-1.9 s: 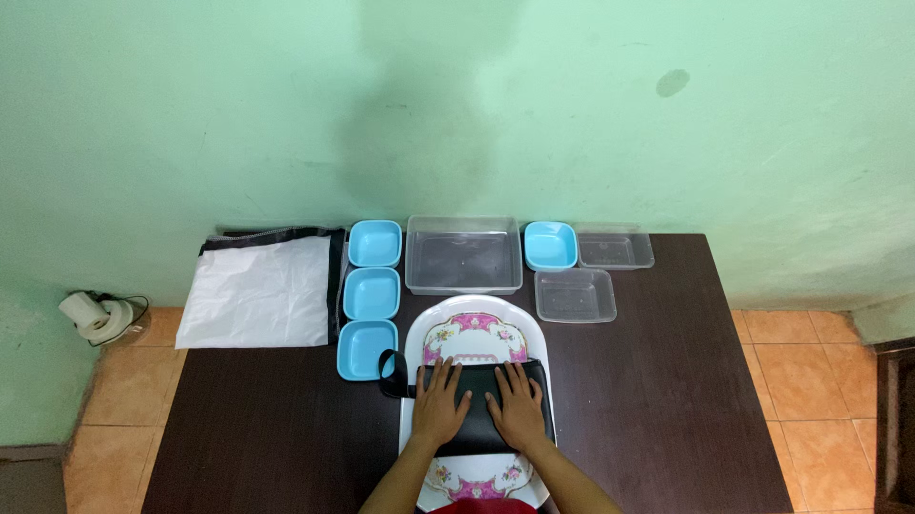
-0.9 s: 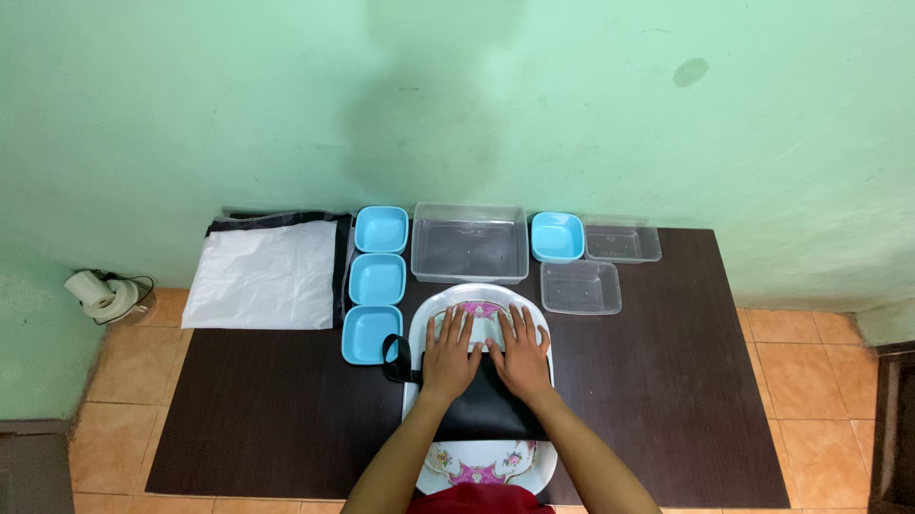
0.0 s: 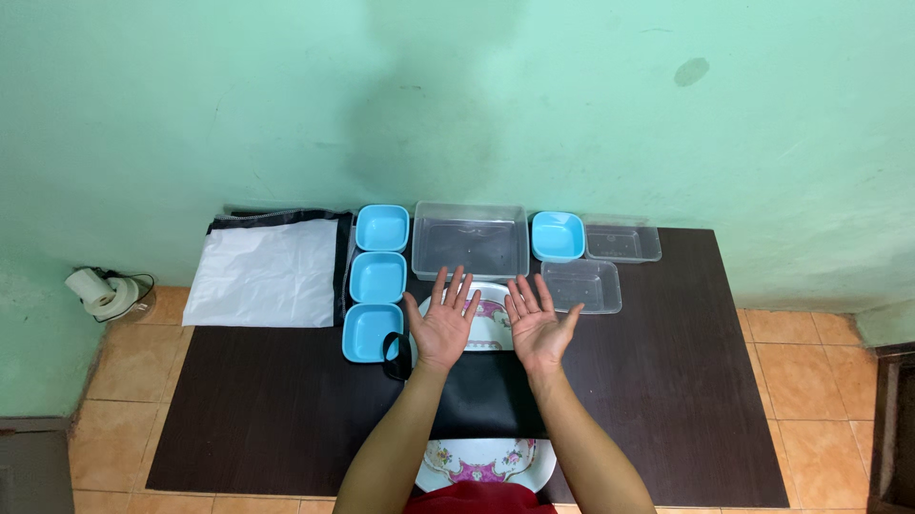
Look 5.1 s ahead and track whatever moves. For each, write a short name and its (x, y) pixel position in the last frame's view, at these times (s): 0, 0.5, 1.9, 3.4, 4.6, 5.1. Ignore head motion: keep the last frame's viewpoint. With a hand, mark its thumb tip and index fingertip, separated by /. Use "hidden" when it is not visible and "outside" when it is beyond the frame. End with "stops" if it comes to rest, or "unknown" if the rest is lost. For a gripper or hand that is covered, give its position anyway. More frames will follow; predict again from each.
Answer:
black zip pouch with wrist strap: (485, 397) (485, 397) (490, 371) (487, 367) (497, 341) (496, 334)
left hand: (400, 292)/(446, 268) (428, 287)/(456, 270) (442, 365)/(422, 353) (430, 342)/(427, 337) (428, 324)/(437, 345) (430, 317)/(440, 333)
right hand: (586, 302)/(535, 274) (517, 297)/(521, 274) (555, 363)/(556, 355) (545, 356)/(542, 349) (574, 320)/(551, 339) (571, 314)/(549, 341)

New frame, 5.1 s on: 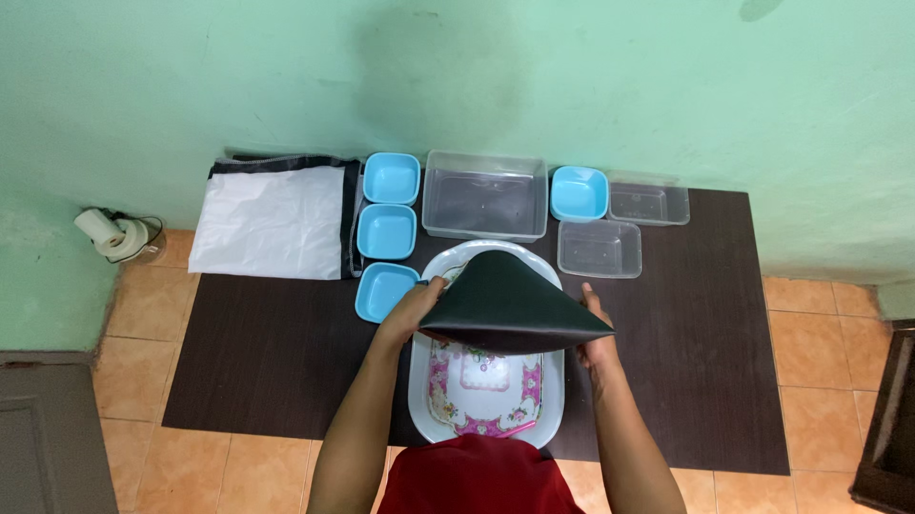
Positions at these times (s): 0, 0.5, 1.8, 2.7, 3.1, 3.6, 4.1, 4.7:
black zip pouch with wrist strap: (508, 306) (504, 311) (481, 359) (483, 335) (489, 340) (470, 332) (481, 337) (409, 332)
light blue measuring tape: hidden hidden (464, 291) (527, 295) (563, 279) (512, 294) stops
left hand: (439, 284)/(449, 300) (438, 289)/(440, 273) (435, 301)/(440, 283) (441, 292)/(438, 276) (442, 295)/(443, 278) (450, 299)/(453, 282) (451, 292)/(454, 278) (361, 287)/(364, 276)
right hand: (589, 286)/(562, 313) (581, 298)/(576, 286) (481, 324)/(487, 291) (542, 294)/(532, 284) (582, 276)/(576, 278) (464, 319)/(467, 311) (499, 316)/(493, 322) (514, 303)/(504, 279)

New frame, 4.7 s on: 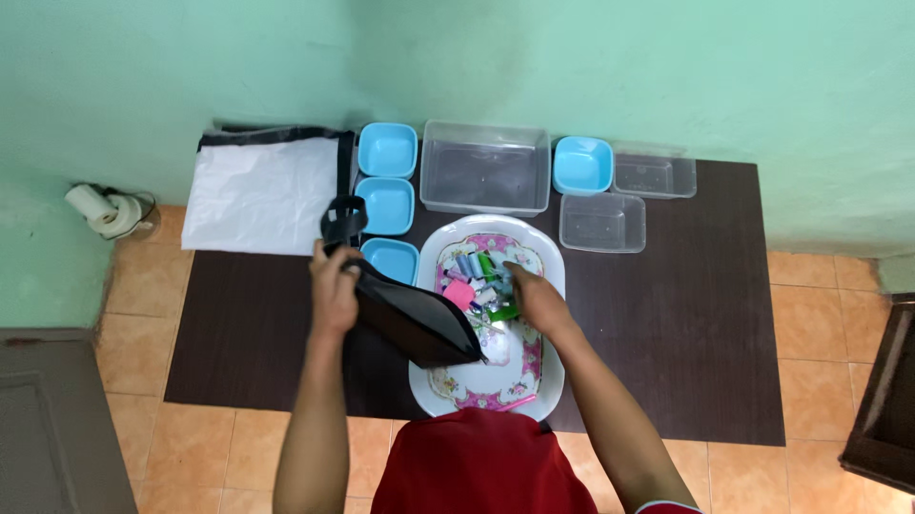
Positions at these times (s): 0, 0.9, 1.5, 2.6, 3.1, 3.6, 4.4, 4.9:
black zip pouch with wrist strap: (407, 317) (315, 352) stops
pink yarn ball on a pen: (459, 294) (459, 294) (459, 294) (464, 290) (471, 234) (469, 163) (458, 150) (457, 143)
left hand: (356, 273)/(359, 261) (325, 287)/(314, 274) (465, 318)/(468, 295) (448, 310)/(447, 270) (453, 244)/(454, 228) (449, 166)/(451, 161) (444, 161)/(445, 163) (471, 234)/(471, 218)
right hand: (515, 288)/(504, 263) (512, 293)/(506, 283) (503, 309)/(498, 293) (488, 302)/(485, 291) (491, 243)/(491, 230) (490, 172)/(487, 162) (474, 155)/(473, 147) (514, 217)/(510, 210)

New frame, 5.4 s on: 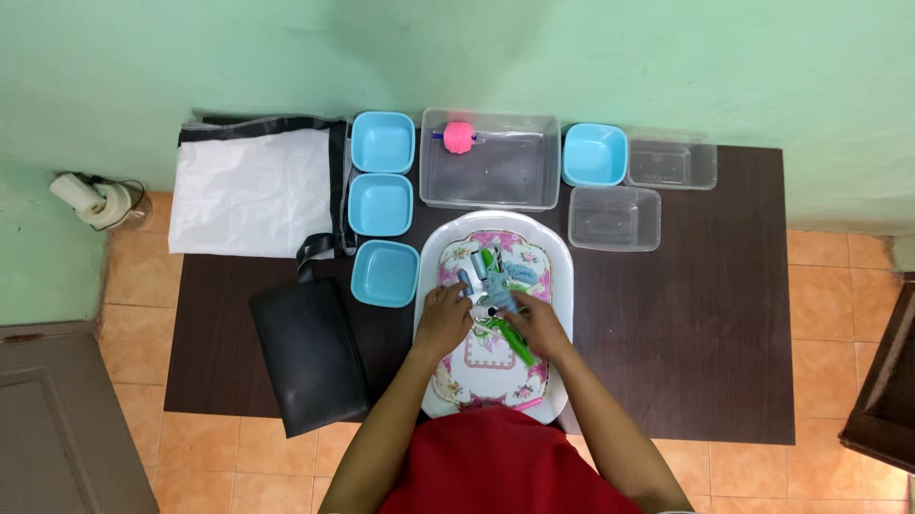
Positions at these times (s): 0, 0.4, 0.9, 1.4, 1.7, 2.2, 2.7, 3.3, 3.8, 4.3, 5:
blue thread spool: (465, 281) (465, 281) (465, 281) (467, 273) (476, 257) (481, 241) (479, 228) (436, 191) (394, 145) hidden hidden
left hand: (469, 314)/(471, 302) (481, 322)/(485, 307) (468, 298)/(458, 281) (467, 284)/(461, 274) (470, 269)/(470, 251) (479, 256)/(473, 231) (471, 237)/(469, 219) (430, 197)/(425, 177) (380, 150)/(381, 141) (373, 131)/(370, 130) (370, 127)/(370, 127)
right hand: (501, 313)/(508, 293) (525, 293)/(535, 265) (519, 308)/(522, 292) (497, 291)/(498, 283) (496, 267)/(492, 249) (496, 253)/(492, 239) (494, 239)/(492, 220) (447, 197)/(447, 178) (401, 153)/(399, 140) (400, 140)/(399, 135) (390, 134)/(392, 124)

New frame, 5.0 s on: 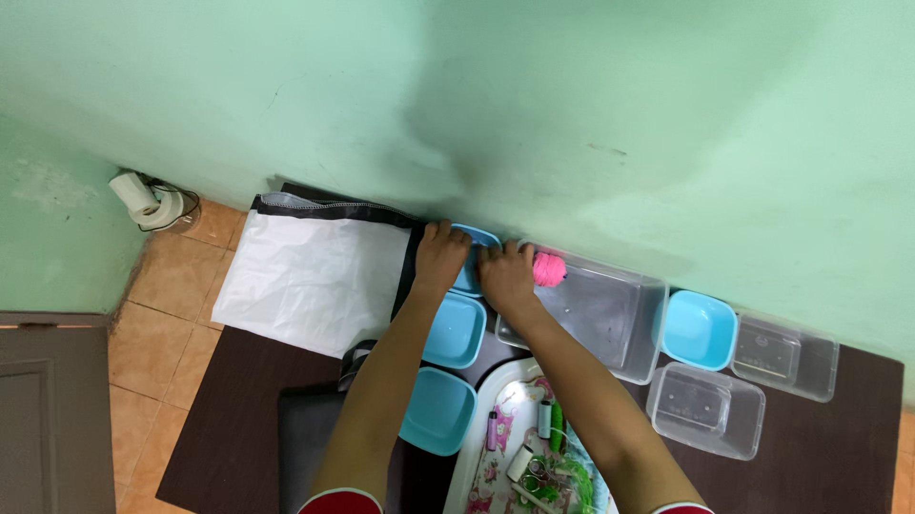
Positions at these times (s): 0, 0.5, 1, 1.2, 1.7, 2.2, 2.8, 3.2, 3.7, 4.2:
pale blue thread spool: (545, 418) (545, 418) (545, 418) (545, 418) (534, 416) (527, 406) (564, 423) (577, 422) (642, 422) (689, 365)
left hand: (456, 246)/(456, 245) (518, 376)/(515, 372) (519, 468)/(520, 455) (521, 450)/(522, 437) (542, 440)/(534, 414) (523, 412)/(532, 397) (547, 445)/(546, 440) (549, 427)/(553, 413) (647, 445)/(663, 431) (672, 367)/(684, 357)
right hand: (478, 265)/(483, 253) (537, 394)/(539, 384) (576, 482)/(575, 469) (576, 485)/(576, 470) (553, 474)/(554, 464) (546, 477)/(560, 459) (576, 457)/(576, 437) (596, 458)/(594, 439) (653, 443)/(661, 425) (709, 389)/(718, 374)

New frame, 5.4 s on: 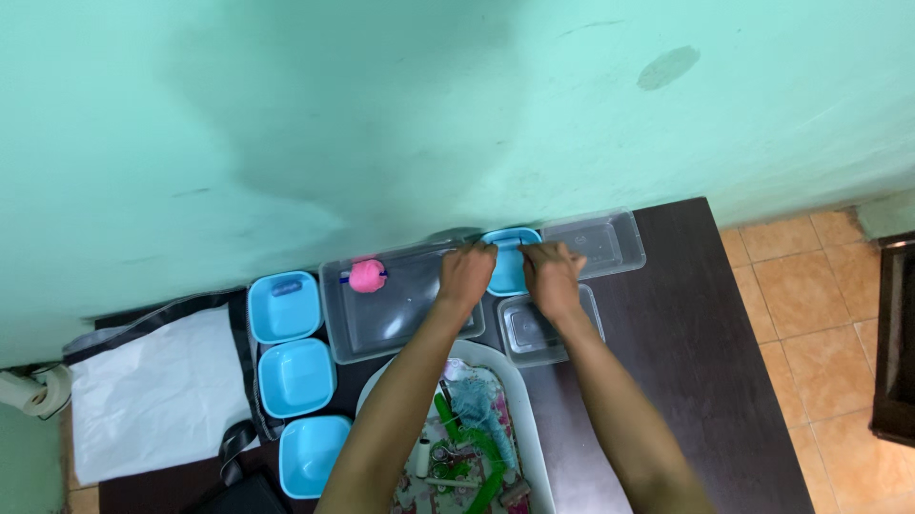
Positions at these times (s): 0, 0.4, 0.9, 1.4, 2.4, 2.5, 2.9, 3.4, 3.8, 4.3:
purple thread spool: hidden hidden (399, 428) (405, 419) (418, 399) (413, 390) (344, 353) (295, 298) hidden hidden
left hand: (486, 255)/(488, 257) (462, 406)/(460, 396) (445, 428)/(441, 416) (421, 432)/(423, 421) (420, 401)/(407, 380) (410, 396)/(397, 374) (336, 361)/(328, 348) (281, 299)/(284, 298) (285, 289)/(282, 288) (281, 294)/(284, 296)
right hand: (526, 263)/(518, 250) (508, 369)/(501, 357) (474, 428)/(474, 419) (471, 426)/(465, 415) (437, 416)/(434, 397) (434, 399)/(429, 383) (370, 355)/(361, 339) (315, 297)/(307, 291) stops

